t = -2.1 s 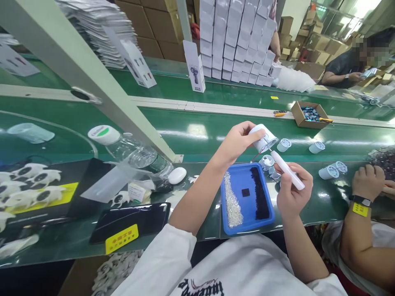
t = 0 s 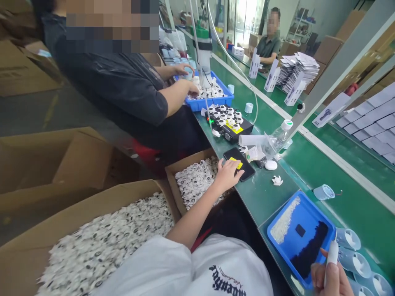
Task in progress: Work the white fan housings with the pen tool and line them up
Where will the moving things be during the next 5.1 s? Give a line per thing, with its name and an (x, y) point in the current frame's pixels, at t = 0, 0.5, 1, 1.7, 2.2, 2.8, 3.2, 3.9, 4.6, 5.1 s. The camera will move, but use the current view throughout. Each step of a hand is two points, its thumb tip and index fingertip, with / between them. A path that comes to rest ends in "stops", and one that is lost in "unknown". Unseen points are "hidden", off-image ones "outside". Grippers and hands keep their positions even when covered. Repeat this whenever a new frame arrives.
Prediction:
white pen tool: (332, 257) (336, 264) (322, 259) (314, 266) (320, 270) (308, 245) (314, 248) (322, 265) (316, 245) outside
white fan housing: (287, 143) (287, 143) (287, 143) (307, 187) (309, 189) (358, 174) (363, 173) (364, 176) (369, 183) (388, 215)
yellow label: (236, 163) (244, 164) (249, 168) stops
left hand: (242, 170)/(242, 163) (246, 167)/(247, 163) (291, 185)/(293, 186) (308, 192)/(307, 189) (313, 195)/(313, 187) (365, 180)/(356, 174) (376, 179)/(359, 174) (380, 179)/(362, 175) (375, 188)/(365, 184) (389, 217)/(372, 207)
right hand: (330, 261)/(321, 252) (335, 269)/(323, 259) (322, 267)/(318, 257) (317, 264)/(309, 260) (322, 268)/(315, 263) (310, 244)/(305, 241) (314, 247)/(310, 248) (324, 263)/(319, 261) (314, 242)/(310, 240) outside

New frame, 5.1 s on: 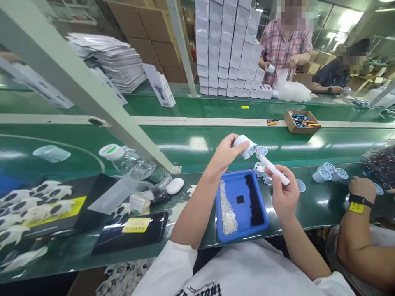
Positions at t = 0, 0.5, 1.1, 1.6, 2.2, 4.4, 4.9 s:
white pen tool: (274, 170) (274, 173) (262, 210) (252, 206) (273, 209) hidden hidden
white fan housing: (245, 146) (248, 150) (235, 186) (229, 184) (218, 153) (241, 151) (241, 151)
white fan housing: (300, 186) (300, 186) (300, 186) (300, 186) (300, 186) outside outside
left hand: (251, 143)/(243, 144) (256, 146)/(247, 148) (241, 175)/(237, 193) (238, 190)/(233, 181) (230, 156)/(230, 152) outside outside
right hand: (274, 175)/(272, 169) (273, 176)/(270, 170) (342, 194)/(324, 197) (244, 210)/(235, 213) (273, 209)/(264, 208) unknown

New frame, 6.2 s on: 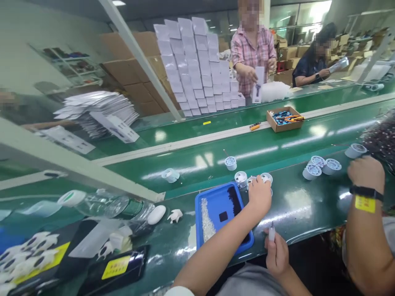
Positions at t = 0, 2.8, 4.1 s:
white pen tool: (272, 235) (273, 214) (276, 217)
white fan housing with blades: (267, 192) (181, 236) (181, 236)
small white fan blade: (175, 215) hidden (138, 232)
left hand: (264, 190)/(266, 186) (180, 202)/(185, 197) (146, 229)/(150, 215)
right hand: (270, 242)/(262, 231) (270, 220)/(266, 217) (273, 218)/(269, 215)

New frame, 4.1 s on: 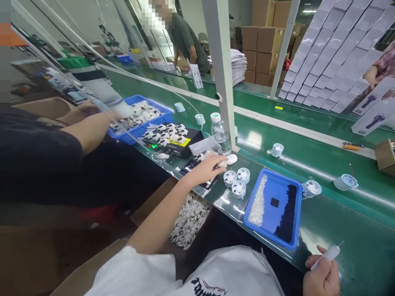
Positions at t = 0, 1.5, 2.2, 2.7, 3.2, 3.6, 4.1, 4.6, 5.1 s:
white pen tool: (327, 257) (325, 253) (306, 223) (298, 217) (307, 229) (317, 233) (292, 210) (287, 203) (286, 209)
white fan housing: (277, 150) (294, 155) (303, 160) (303, 160) (303, 160) (289, 159) (271, 157) (210, 193) (215, 189)
white fan housing with blades: (230, 178) hidden hidden (242, 157) stops
white fan housing with blades: (243, 175) (243, 175) (248, 170) (251, 166) stops
white fan housing with blades: (238, 189) (238, 189) (245, 177) stops
left hand: (226, 167)/(230, 159) (285, 163)/(288, 157) (248, 185)/(248, 176) (251, 171)/(252, 167) (283, 171)/(284, 169) (320, 168)/(318, 161) (279, 156)/(275, 155) (210, 183)/(209, 185) (212, 182)/(211, 182)
right hand: (326, 256)/(314, 245) (321, 260)/(309, 248) (304, 228)/(298, 223) (297, 220)/(294, 215) (307, 229)/(303, 223) (317, 242)/(312, 232) (292, 208)/(291, 208) (286, 201)/(284, 202) (281, 206)/(281, 209)

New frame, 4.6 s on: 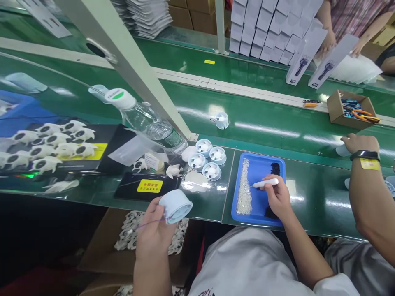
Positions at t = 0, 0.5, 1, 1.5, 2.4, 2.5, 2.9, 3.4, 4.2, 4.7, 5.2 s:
white pen tool: (266, 183) (267, 188) (285, 196) (285, 197) (278, 201) (275, 207) (275, 204) (285, 219) (293, 230) (268, 217) (253, 247)
white fan housing: (175, 206) (178, 201) (179, 201) (171, 206) (219, 193) (223, 196) (230, 194) (237, 196) (239, 200) (235, 207) (259, 245)
left hand: (166, 201)/(169, 198) (168, 202)/(170, 196) (170, 201)/(171, 194) (163, 208)/(161, 197) (214, 191)/(212, 191) (219, 189)/(217, 191) (227, 188)/(225, 190) (228, 181)/(226, 186) (226, 195)/(223, 186) (229, 196)/(222, 199) (239, 227)/(224, 197)
right hand: (266, 182)/(263, 181) (261, 189)/(262, 189) (285, 196)/(283, 194) (282, 196)/(281, 195) (281, 204)/(281, 196) (279, 210)/(280, 202) (278, 207)/(277, 202) (284, 226)/(288, 217) (289, 240)/(298, 230) (264, 223)/(263, 219) (255, 259)/(235, 247)

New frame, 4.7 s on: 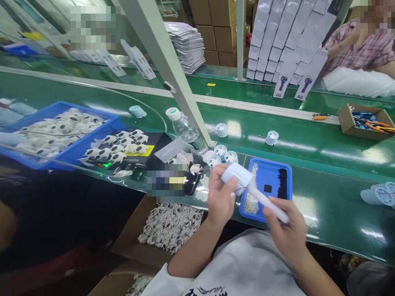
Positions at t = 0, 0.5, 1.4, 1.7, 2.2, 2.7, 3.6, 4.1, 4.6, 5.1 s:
white pen tool: (268, 204) (253, 224) (270, 180) (270, 180) (279, 174) (287, 175) (290, 177) (285, 184) (285, 181) (290, 176)
white fan housing: (238, 178) (255, 199) (269, 136) stops
white fan housing: (272, 138) (272, 138) (282, 136) (283, 123) (255, 143) (202, 181) (199, 187) (204, 195) (199, 204) (204, 199)
left hand: (234, 174)/(230, 183) (240, 193)/(232, 182) (278, 142)/(282, 141) (283, 129)/(283, 129) unknown
right hand: (264, 208)/(264, 205) (253, 230)/(238, 224) (267, 180)/(267, 178) (267, 180)/(266, 178) (275, 173)/(274, 171) (286, 174)/(283, 169) (290, 177)/(288, 173) (282, 184)/(281, 181) (282, 181)/(281, 178) (288, 176)/(287, 176)

